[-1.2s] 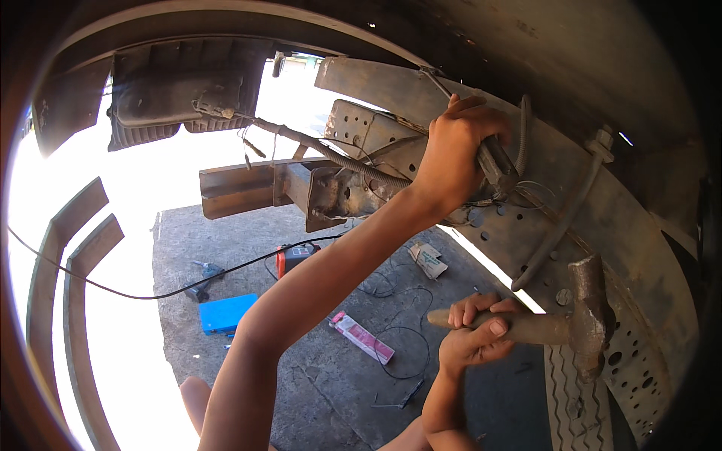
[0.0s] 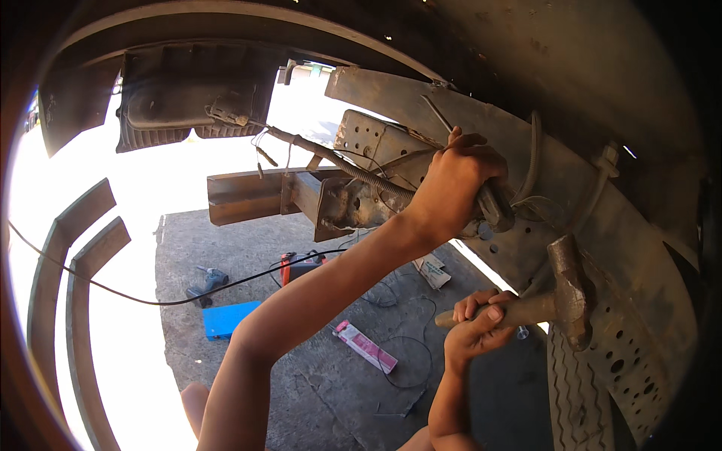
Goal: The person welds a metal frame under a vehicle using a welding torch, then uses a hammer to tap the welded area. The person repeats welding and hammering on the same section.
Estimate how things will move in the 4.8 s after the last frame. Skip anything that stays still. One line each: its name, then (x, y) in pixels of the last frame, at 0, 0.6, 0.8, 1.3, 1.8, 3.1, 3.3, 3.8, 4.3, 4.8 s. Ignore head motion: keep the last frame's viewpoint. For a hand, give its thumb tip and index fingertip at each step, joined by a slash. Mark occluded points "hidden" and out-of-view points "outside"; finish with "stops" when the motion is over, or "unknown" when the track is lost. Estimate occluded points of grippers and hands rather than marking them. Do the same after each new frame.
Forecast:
wooden-handled hammer: (536, 308) (569, 356) (568, 360) (555, 365) (539, 354) (596, 316) (595, 331) (624, 333) (587, 207) (589, 317)
long dark-handled screwdriver: (469, 161) (494, 141) (496, 143) (486, 155) (483, 149) (494, 133) (495, 127) (490, 98) (492, 95) (497, 151)
left hand: (475, 189)/(492, 181) (498, 163)/(522, 154) (495, 165)/(521, 152) (490, 187)/(517, 178) (492, 176)/(506, 166) (501, 167)/(531, 143) (498, 157)/(527, 135) (513, 117)/(523, 99) (513, 117)/(523, 97) (501, 179)/(522, 164)
right hand: (498, 309)/(486, 303) (534, 349)/(524, 325) (533, 351)/(528, 326) (521, 357)/(523, 329) (507, 348)/(506, 332) (570, 317)/(548, 305) (563, 329)/(547, 314) (590, 326)/(569, 303) (549, 231)/(530, 254) (556, 322)/(538, 323)

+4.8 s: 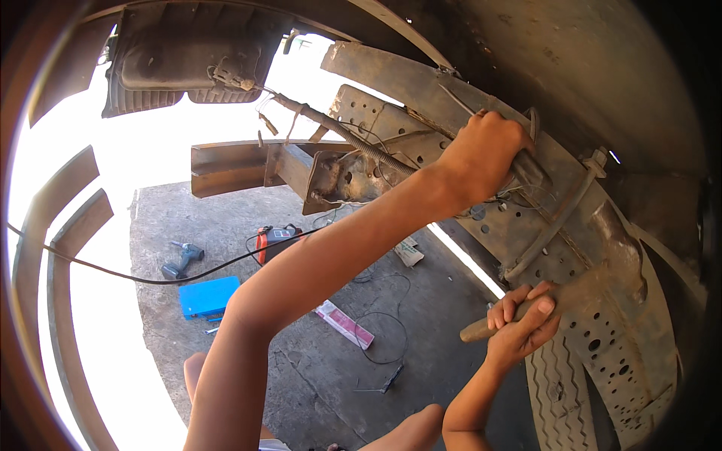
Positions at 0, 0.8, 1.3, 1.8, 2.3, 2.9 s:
wooden-handled hammer: (578, 293) (335, 405) (311, 429) (313, 425) (316, 422) (316, 411)
long dark-handled screwdriver: (502, 141) (307, 392) (298, 394) (288, 396) stops
left hand: (500, 166)/(521, 156) (309, 413)/(318, 408) (309, 374)/(351, 362) (395, 439)/(371, 446) (299, 395)/(288, 378) (249, 386)/(244, 387)
right hand: (548, 297)/(528, 298) (324, 415)/(333, 413) (309, 412)/(309, 415) (303, 405)/(302, 408) (315, 406)/(315, 411) (388, 391)/(384, 379)

